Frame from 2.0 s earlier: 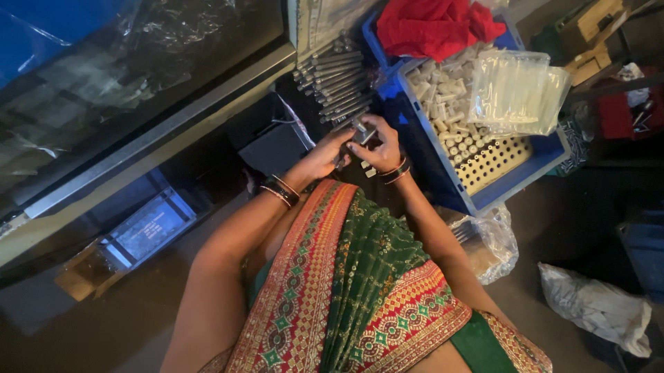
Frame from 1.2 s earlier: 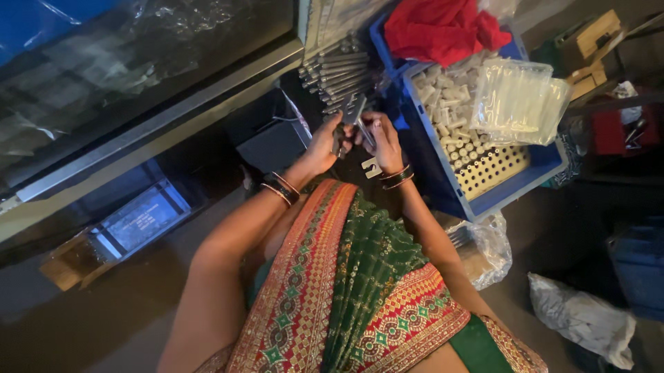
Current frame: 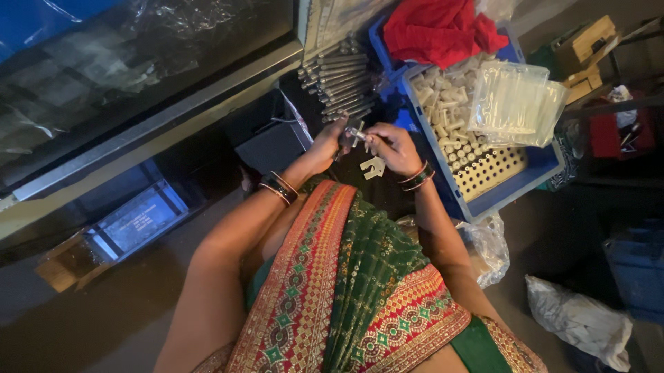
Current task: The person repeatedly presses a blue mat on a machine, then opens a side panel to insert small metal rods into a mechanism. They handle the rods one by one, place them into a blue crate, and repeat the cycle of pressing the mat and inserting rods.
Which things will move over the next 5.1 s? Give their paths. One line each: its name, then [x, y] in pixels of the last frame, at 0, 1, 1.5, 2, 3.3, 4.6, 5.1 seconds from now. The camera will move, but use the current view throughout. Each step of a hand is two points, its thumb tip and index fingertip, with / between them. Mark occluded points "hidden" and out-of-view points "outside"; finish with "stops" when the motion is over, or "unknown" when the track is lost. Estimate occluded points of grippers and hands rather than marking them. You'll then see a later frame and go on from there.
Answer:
polished metal rod: [380, 141] [364, 159] [376, 111] [367, 119] [358, 124] [381, 149] [381, 144]
dark slotted metal gauge plate: [349, 136] [336, 141] [346, 127] [342, 123] [340, 130] [339, 149] [338, 158]
silver U-shaped gauge plate: [372, 168] [372, 168] [372, 168] [372, 168] [372, 168] [372, 168] [369, 152]
small metal pin gauge: [357, 134] [371, 143] stops
left hand: [342, 115]/[349, 133] [336, 119]/[341, 122] [342, 117]/[344, 121] [332, 114]/[338, 118] [334, 118]/[341, 116] [343, 119]/[340, 131] [347, 130]/[350, 130]
right hand: [367, 139]/[366, 141] [364, 165]/[366, 157] [356, 125]/[368, 123] [369, 127]/[366, 110] [362, 129]/[358, 117] [370, 168]/[385, 158] [371, 161]/[383, 153]

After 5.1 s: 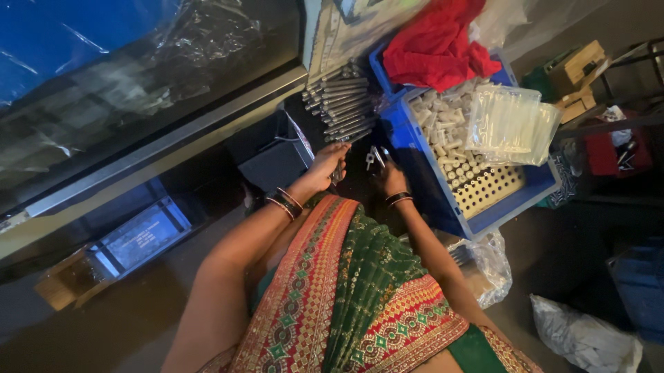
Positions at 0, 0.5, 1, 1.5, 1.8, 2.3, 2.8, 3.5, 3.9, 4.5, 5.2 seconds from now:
polished metal rod: [380, 160] [384, 121] [385, 144] [381, 126] [368, 143] [368, 145] [374, 169] [391, 191] [447, 190] [514, 185] [498, 182]
dark slotted metal gauge plate: [337, 173] [338, 175] [335, 163] [345, 169] [346, 172] [346, 173] [343, 174] [360, 185] hidden hidden hidden
silver U-shaped gauge plate: [370, 167] [363, 153] [345, 130] [358, 136] [361, 138] [362, 141] [360, 164] [364, 183] [366, 191] stops
left hand: [346, 146]/[349, 147] [357, 155]/[356, 162] [350, 142]/[352, 141] [355, 139]/[365, 148] [357, 143]/[368, 152] [355, 141]/[364, 150] [361, 147]/[363, 159] [365, 189]/[361, 183] [417, 195]/[418, 190] [455, 212]/[481, 192] [443, 203]/[460, 177]
right hand: [370, 176]/[381, 169] [365, 149]/[379, 134] [397, 151]/[395, 138] [372, 140]/[376, 121] [347, 156]/[366, 134] [346, 150]/[360, 145] [363, 170]/[365, 172] [387, 194]/[392, 188] [442, 191]/[446, 189] [523, 187]/[530, 185] [510, 178]/[516, 177]

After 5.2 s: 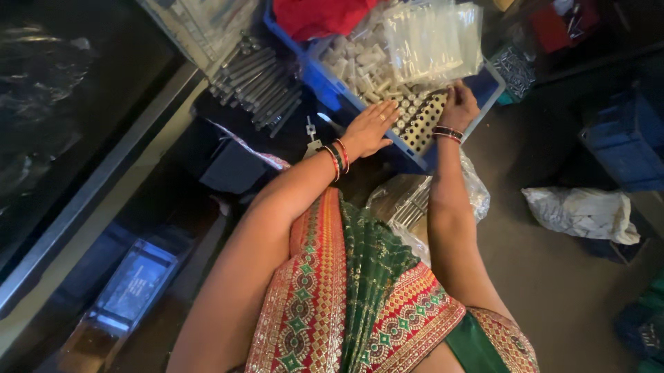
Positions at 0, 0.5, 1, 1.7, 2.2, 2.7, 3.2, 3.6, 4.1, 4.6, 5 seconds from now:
red cloth: [320, 15] [320, 15] [320, 15] [320, 15] [320, 15] [320, 15] [320, 15] [320, 15] [320, 15] [260, 41] [278, 67]
small metal pin gauge: [310, 128] [310, 128] [310, 128] [271, 138] [268, 140] [263, 141] [277, 137] [266, 138] [267, 126] stops
left hand: [391, 142]/[398, 109] [375, 136]/[382, 106] [297, 165]/[289, 133] [265, 157]/[261, 138] [264, 147]/[256, 137] [260, 141]/[246, 145] [249, 122]/[245, 131] [245, 113]/[252, 111] [237, 111]/[250, 108] [227, 99]/[244, 92] [265, 75]/[283, 69]
right hand: [451, 88]/[457, 84] [450, 70]/[455, 70] [299, 151]/[296, 138] [271, 138]/[269, 124] [266, 108]/[272, 101] [277, 147]/[274, 139] [293, 132]/[298, 132] [263, 130]/[270, 128] [279, 98]/[277, 92] [255, 99]/[255, 88] [268, 56]/[270, 62]

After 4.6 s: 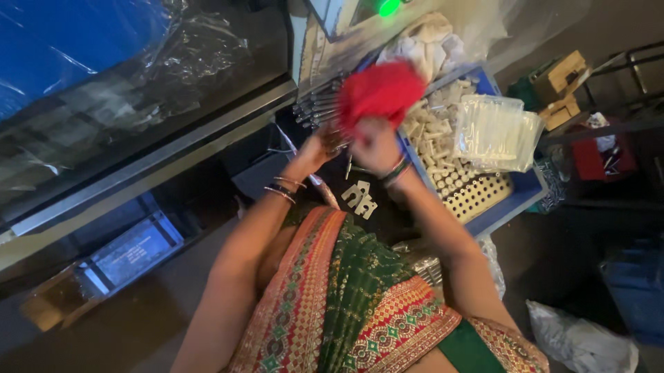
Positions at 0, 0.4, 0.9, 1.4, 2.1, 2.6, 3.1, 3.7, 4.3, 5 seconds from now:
red cloth: [380, 93] [373, 118] [441, 22] [405, 24] stops
left hand: [328, 124]/[341, 125] [373, 118]/[385, 119] [324, 91]/[332, 64] outside outside outside outside outside outside outside
right hand: [360, 132]/[364, 124] [383, 105]/[378, 111] [403, 29]/[427, 9] outside outside outside outside outside outside outside

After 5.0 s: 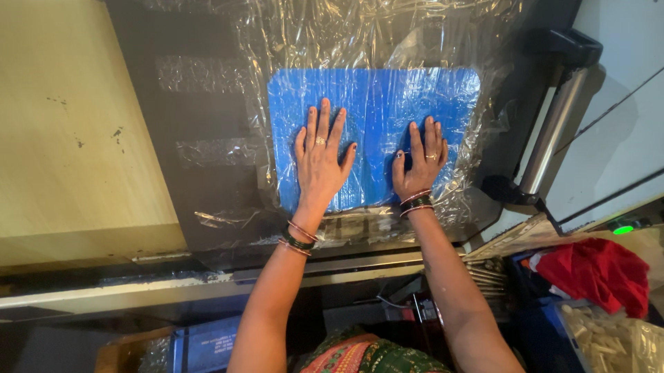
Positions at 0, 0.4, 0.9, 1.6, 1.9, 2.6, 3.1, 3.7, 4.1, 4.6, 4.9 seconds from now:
right hand: [402, 152]/[415, 123] [402, 153]/[415, 123] [403, 153]/[414, 124] [403, 153]/[416, 124] [404, 154]/[416, 124] [403, 154]/[416, 125] [387, 159]/[399, 131] [393, 158]/[403, 130] stops

